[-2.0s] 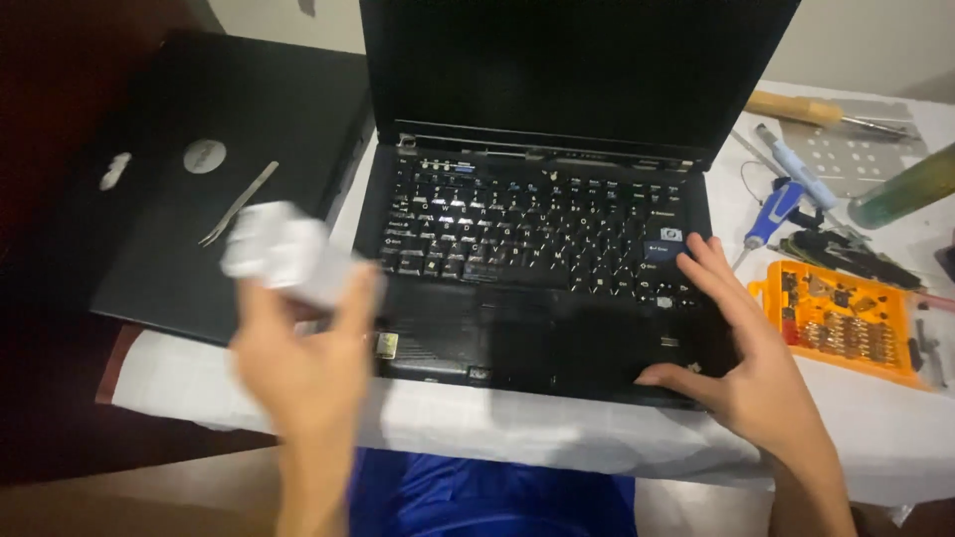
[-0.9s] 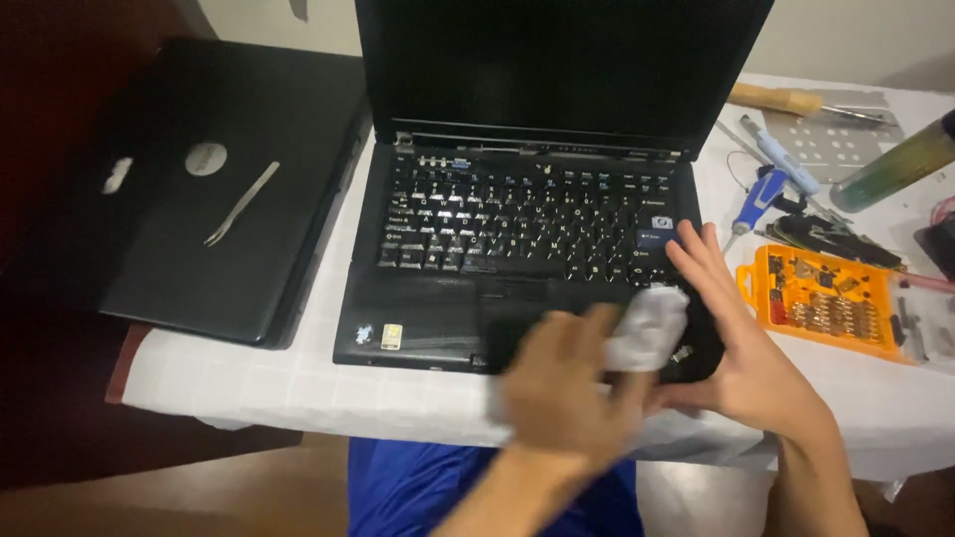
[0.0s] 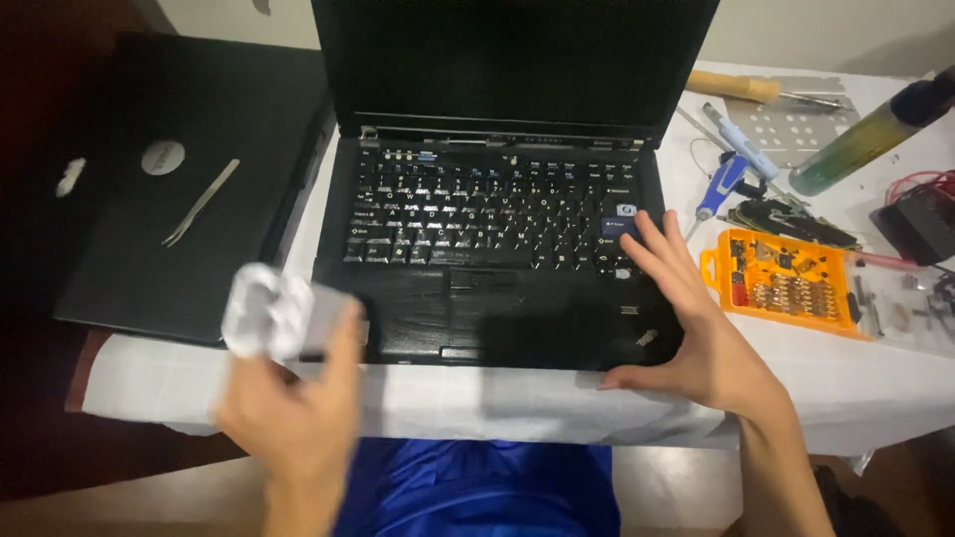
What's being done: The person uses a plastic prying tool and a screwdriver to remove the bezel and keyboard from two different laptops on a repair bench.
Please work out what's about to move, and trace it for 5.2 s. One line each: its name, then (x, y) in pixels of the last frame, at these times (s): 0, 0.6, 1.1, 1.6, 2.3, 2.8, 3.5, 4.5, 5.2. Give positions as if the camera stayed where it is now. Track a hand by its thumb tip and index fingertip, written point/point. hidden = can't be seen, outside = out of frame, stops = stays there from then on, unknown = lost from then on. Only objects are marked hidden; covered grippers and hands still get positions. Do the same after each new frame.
white cleaning brush: (286, 315) (505, 180) (590, 144) (374, 93) (298, 88) (293, 191) (576, 109) (705, 129) (726, 333)
left hand: (353, 306)/(278, 291) (527, 213)/(498, 196) (588, 189)/(555, 149) (407, 140)/(354, 78) (349, 126)/(302, 96) (343, 237)/(301, 205) (579, 157)/(571, 88) (696, 185)/(690, 134) (707, 383)/(695, 312)
right hand: (605, 381)/(621, 236) (602, 384)/(637, 228) (600, 383)/(635, 228) (603, 381)/(633, 228) (604, 381)/(630, 232) (603, 382)/(625, 232) (600, 382)/(669, 215) (597, 381)/(728, 214) (631, 369)/(753, 249)

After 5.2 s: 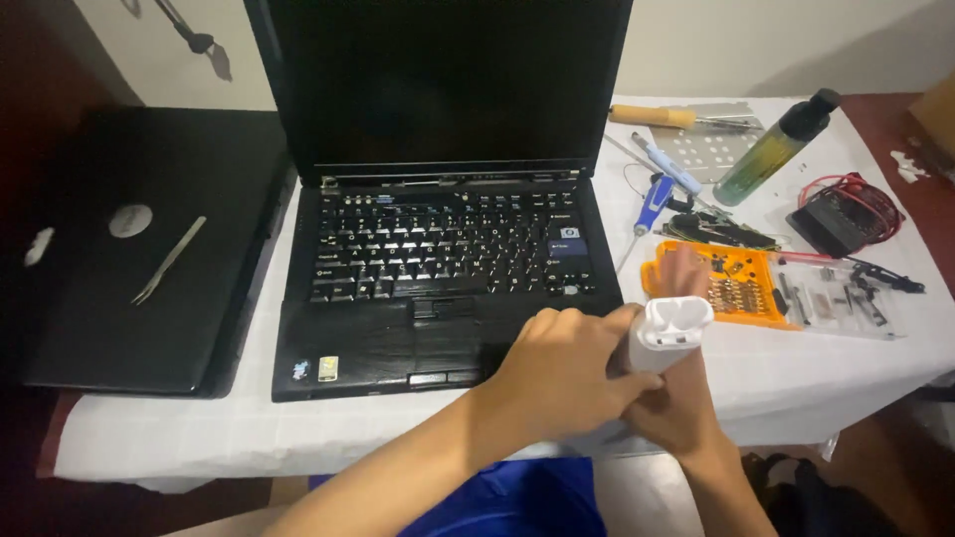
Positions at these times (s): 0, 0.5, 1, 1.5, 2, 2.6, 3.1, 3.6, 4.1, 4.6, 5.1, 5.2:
white cleaning brush: (664, 334) (291, 358) (596, 319) (251, 318) (648, 261) (264, 205) (297, 143) (506, 160) (236, 237) (264, 290) stops
left hand: (652, 381)/(638, 319) (353, 381)/(313, 376) (576, 338)/(564, 304) (337, 323)/(295, 318) (623, 294)/(610, 241) (308, 230)/(264, 222) (337, 183)/(302, 142) (516, 205)/(501, 150) (308, 255)/(271, 229) (319, 285)/(297, 259) (320, 295)/(297, 269) (320, 296)/(293, 268)
right hand: (588, 376)/(678, 258) (574, 397)/(624, 260) (601, 396)/(636, 256) (604, 387)/(635, 252) (607, 383)/(633, 264) (597, 384)/(629, 250) (596, 389)/(628, 254) (596, 390)/(627, 255) (593, 373)/(609, 241) outside outside outside

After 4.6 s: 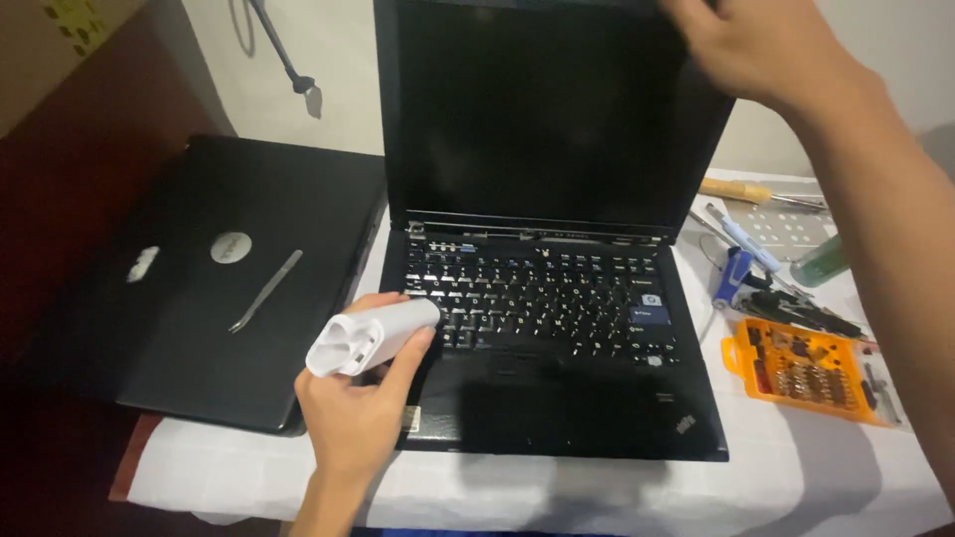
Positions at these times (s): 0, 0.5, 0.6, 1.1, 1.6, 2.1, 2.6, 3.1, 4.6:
white cleaning brush: (373, 336) (369, 340) (366, 340) (345, 348) (295, 377) (220, 380) (273, 419) (311, 418) (486, 332)
black ThinkPad laptop: (537, 268) (535, 268) (536, 267) (541, 270) (551, 296) (551, 339) (546, 334) (540, 333) (539, 338)
left hand: (425, 335)/(405, 308) (421, 345)/(399, 316) (422, 346)/(396, 314) (401, 336)/(366, 305) (356, 346)/(325, 332) (303, 361)/(277, 349) (336, 422)/(304, 420) (355, 436)/(321, 448) (450, 348)/(466, 312)
right hand: outside/(682, 17) (648, 14)/outside (657, 13)/outside (672, 67)/(663, 48) (681, 170)/(674, 143) (660, 349)/(655, 322) (629, 425)/(621, 415) (607, 443)/(603, 440) (617, 360)/(660, 415)

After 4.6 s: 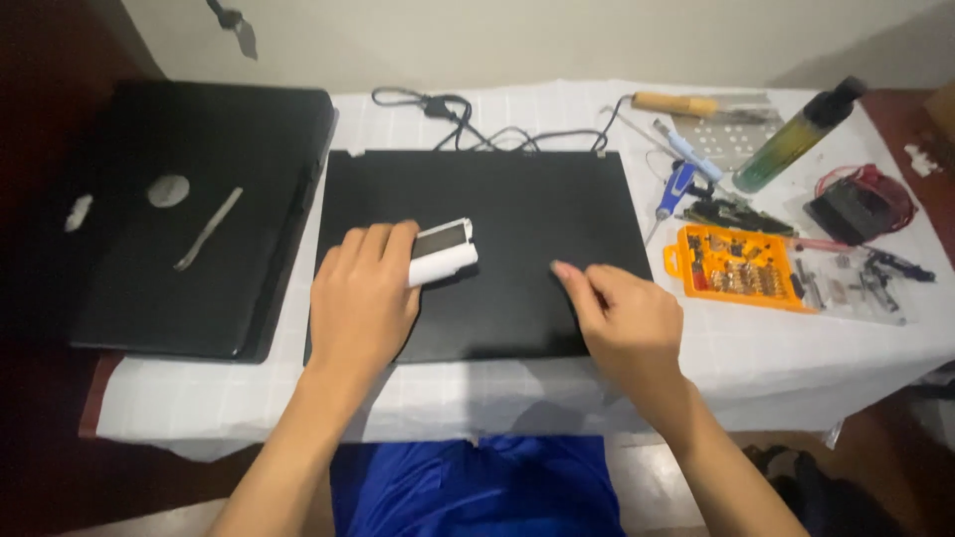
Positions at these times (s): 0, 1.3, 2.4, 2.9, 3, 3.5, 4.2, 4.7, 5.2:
white cleaning brush: (433, 255) (327, 261) (321, 282) (346, 244) (340, 225) (475, 136) (379, 142) (385, 120) (429, 149)
black ThinkPad laptop: (485, 257) (496, 255) (491, 276) (483, 284) stops
metal tweezers: (209, 228) (209, 228) (209, 228) (209, 228) (209, 228) (209, 228) (209, 228) (218, 223) (238, 208)
left hand: (400, 273)/(410, 235) (350, 290)/(318, 293) (325, 310)/(306, 295) (370, 288)/(302, 210) (358, 270)/(307, 208) (144, 294)/(131, 284) (138, 280)/(128, 271) (191, 269)/(183, 257) (201, 250)/(206, 247)
right hand: (559, 271)/(601, 317) (615, 244)/(640, 289) (607, 273)/(657, 277) (345, 232)/(344, 227) (352, 182)/(345, 198) (454, 56)/(427, 124) (364, 156)/(387, 138) (376, 105)/(417, 132) (387, 165)/(387, 162)

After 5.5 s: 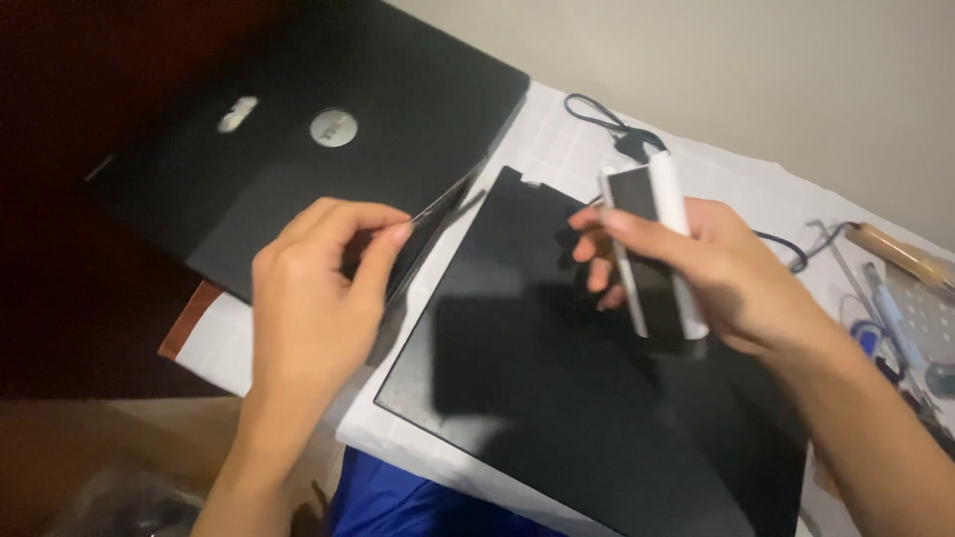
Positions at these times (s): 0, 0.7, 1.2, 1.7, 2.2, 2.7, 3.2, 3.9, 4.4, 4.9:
white cleaning brush: (654, 251) (891, 305) (895, 262) (843, 310) hidden hidden hidden hidden hidden hidden
black ThinkPad laptop: (589, 373) (589, 373) (589, 373) (589, 373) (589, 373) (589, 373) (589, 373) (589, 373) (475, 288) (444, 334)
black Dell laptop: (328, 146) (328, 146) (328, 146) (328, 146) (328, 146) (323, 161) (361, 172) (703, 362) (682, 356) (645, 374)
left hand: (396, 228)/(406, 232) (554, 286)/(532, 260) (504, 276)/(498, 260) (500, 287)/(497, 262) (220, 259)/(128, 227) (165, 176)/(149, 203) (126, 126)/(140, 127) (588, 200)/(575, 253) (499, 262)/(484, 283) (529, 248)/(547, 282)
right hand: (604, 225)/(574, 231) (825, 274)/(823, 323) (869, 298)/(869, 283) (835, 263)/(873, 300) (655, 89)/(644, 105) (469, 19)/(510, 98) (585, 47)/(568, 128) outside/(860, 493) (875, 518)/(846, 500) (856, 527)/(805, 486)

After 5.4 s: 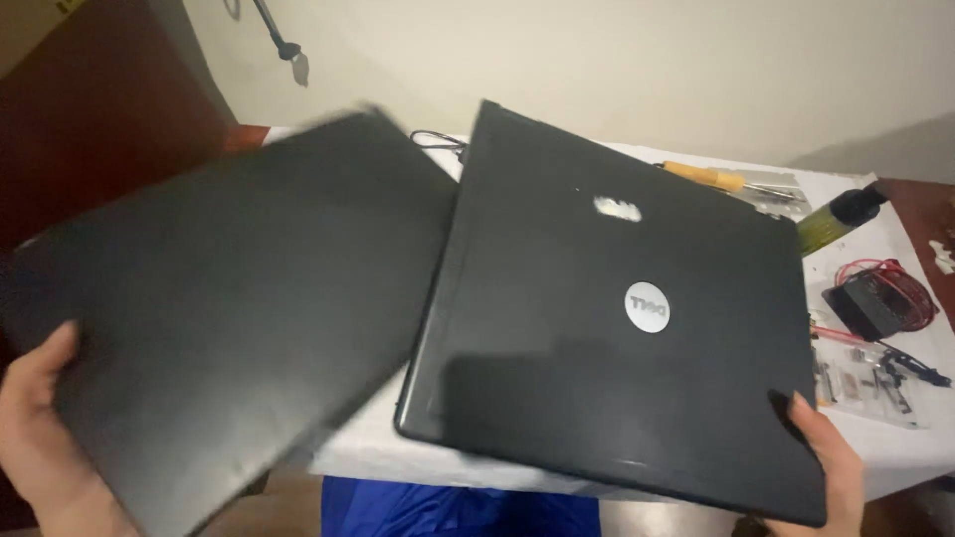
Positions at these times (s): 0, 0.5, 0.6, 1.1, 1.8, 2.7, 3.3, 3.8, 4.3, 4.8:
black ThinkPad laptop: (239, 306) (190, 236) (196, 238) (203, 236) (216, 232) stops
black Dell laptop: (627, 310) (582, 339) (566, 352) (531, 360) (504, 329) (502, 305) (509, 316) stops
black power cord with plug: (440, 145) (440, 145) (440, 145) (440, 145) (440, 145) (440, 145) (440, 145) (440, 145) (440, 145) (469, 122)
left hand: (77, 335)/(91, 307) (96, 308)/(105, 274) (104, 307)/(111, 283) (126, 309)/(155, 403) (240, 328)/(249, 344) (381, 295)/(341, 266) (388, 341)/(352, 290) (393, 452)/(374, 305) (390, 455)/(373, 311) (412, 439)/(384, 318)
right hand: (768, 454)/(786, 398) (732, 398)/(725, 428) (704, 391)/(692, 421) (689, 408)/(665, 400) (653, 376)/(635, 372) (637, 328)/(600, 345) (651, 329)/(706, 394) (665, 354)/(660, 338) (493, 133)/(513, 117) (462, 110)/(446, 78)

